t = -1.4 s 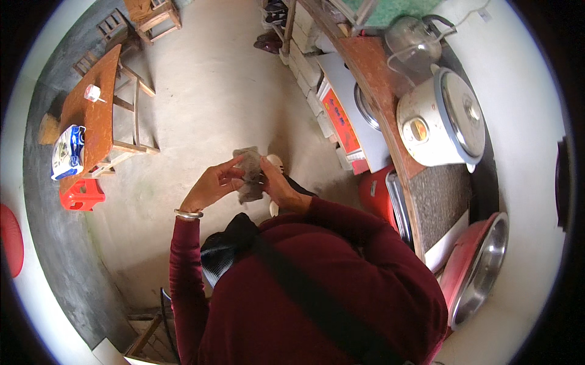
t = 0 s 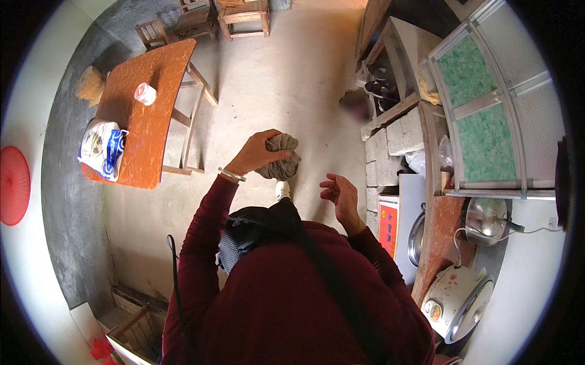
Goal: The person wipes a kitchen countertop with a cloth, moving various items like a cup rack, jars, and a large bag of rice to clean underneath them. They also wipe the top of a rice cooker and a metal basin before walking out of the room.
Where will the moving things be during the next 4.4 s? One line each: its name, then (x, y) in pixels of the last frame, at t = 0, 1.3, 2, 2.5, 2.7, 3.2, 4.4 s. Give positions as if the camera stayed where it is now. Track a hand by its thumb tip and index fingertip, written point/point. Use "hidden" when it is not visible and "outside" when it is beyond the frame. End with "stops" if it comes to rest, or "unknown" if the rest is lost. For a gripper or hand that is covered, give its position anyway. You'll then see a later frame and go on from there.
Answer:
gray cleaning cloth: (282, 157) (294, 117) (307, 114) (312, 116) (312, 116) (314, 115) (348, 106)
clear plastic bag with red contents: (445, 152) (445, 152) (437, 143) (440, 161) (438, 165) (440, 170) (432, 115)
left hand: (290, 155)/(286, 142) (302, 110)/(300, 105) (315, 109)/(314, 104) (320, 111)/(318, 106) (320, 111)/(318, 106) (321, 112)/(320, 105) (364, 103)/(372, 91)
right hand: (339, 177)/(328, 176) (421, 152)/(436, 148) (425, 156)/(438, 152) (444, 160)/(448, 174) (441, 166)/(446, 178) (439, 180)/(440, 180) (436, 136)/(429, 129)

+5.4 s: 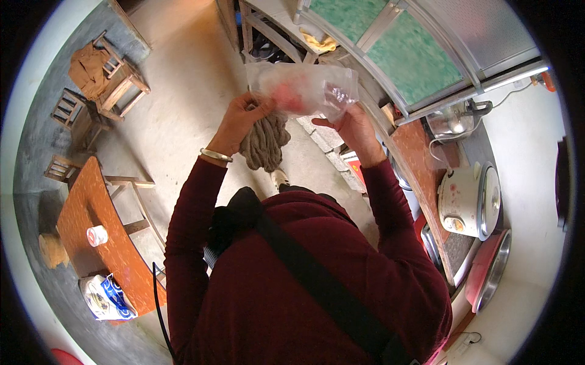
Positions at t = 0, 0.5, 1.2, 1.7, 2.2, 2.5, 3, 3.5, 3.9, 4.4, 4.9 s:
gray cleaning cloth: (265, 141) (278, 143) (288, 135) (295, 137) (298, 137) (298, 140) (305, 143) (301, 155) (282, 148) (271, 160) (254, 158)
clear plastic bag with red contents: (301, 90) (321, 102) (331, 97) (336, 96) (345, 96) (351, 98) (345, 89) (332, 94) (311, 94) (347, 104) (372, 93)
left hand: (270, 100)/(273, 101) (301, 104)/(301, 94) (312, 101)/(306, 87) (308, 96)/(307, 84) (320, 109)/(314, 84) (320, 119)/(315, 89) (326, 115)/(317, 99) (321, 118)/(321, 108) (302, 116)/(298, 106) (295, 138)/(281, 104) (267, 132)/(256, 109)
right hand: (344, 98)/(327, 88) (343, 106)/(341, 99) (360, 108)/(360, 102) (375, 109)/(375, 103) (382, 110)/(375, 96) (378, 108)/(369, 105) (363, 108)/(359, 105) (335, 122)/(328, 101) (360, 122)/(361, 111) (342, 118)/(343, 112) (370, 93)/(370, 90)

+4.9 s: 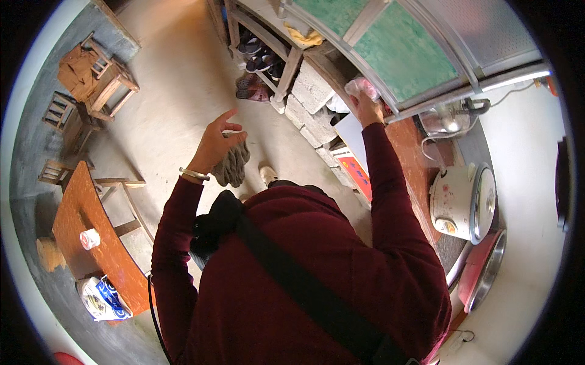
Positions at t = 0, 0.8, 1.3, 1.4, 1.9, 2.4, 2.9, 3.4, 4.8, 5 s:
gray cleaning cloth: (232, 162) (235, 156) (227, 155) (228, 154) (232, 157) (210, 175) (202, 199) (207, 214) (251, 322) (248, 334)
left hand: (245, 135)/(235, 110) (245, 130)/(239, 110) (237, 131)/(229, 109) (241, 133)/(234, 107) (226, 170)/(223, 140) (205, 184)/(201, 170) (191, 191)/(186, 184) (187, 191)/(185, 183) (244, 332)/(235, 332) (249, 344)/(240, 345)
right hand: (361, 90)/(361, 87) (339, 93)/(352, 82) (285, 112)/(292, 92) (260, 132)/(259, 107) (244, 155)/(238, 139) (221, 161)/(213, 152) (205, 178)/(198, 168) (219, 202)/(218, 191) (250, 315)/(242, 309) (243, 325)/(240, 321)

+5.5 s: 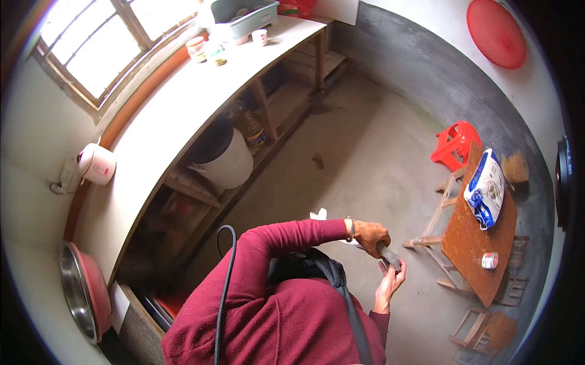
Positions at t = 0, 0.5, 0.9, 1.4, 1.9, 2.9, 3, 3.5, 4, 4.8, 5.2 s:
gray cleaning cloth: (386, 254) (406, 315) (383, 363) outside outside outside outside outside outside outside outside
left hand: (376, 257)/(379, 250) (393, 320)/(402, 318) (396, 362)/(401, 364) outside outside outside outside unknown
right hand: (392, 265)/(397, 257) (397, 328)/(409, 327) outside outside outside outside outside outside outside outside outside

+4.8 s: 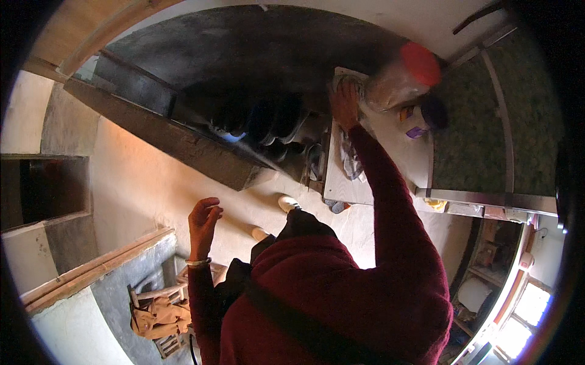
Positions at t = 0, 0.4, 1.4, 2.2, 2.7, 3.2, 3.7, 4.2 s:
gray cleaning cloth: (347, 114) (357, 192) (185, 153) (108, 149) (97, 150) (77, 218) (87, 255) (92, 310)
left hand: (218, 208)/(217, 200) (200, 197)/(201, 188) (91, 184)/(93, 182) (59, 200)/(59, 199) (65, 232)/(66, 232) (71, 266)/(73, 266) unknown
right hand: (333, 96)/(336, 82) (334, 182)/(334, 165) (178, 146)/(181, 146) (104, 147)/(106, 143) (99, 152)/(99, 155) (76, 212)/(76, 213) (83, 255)/(84, 255) (90, 311)/(91, 311)

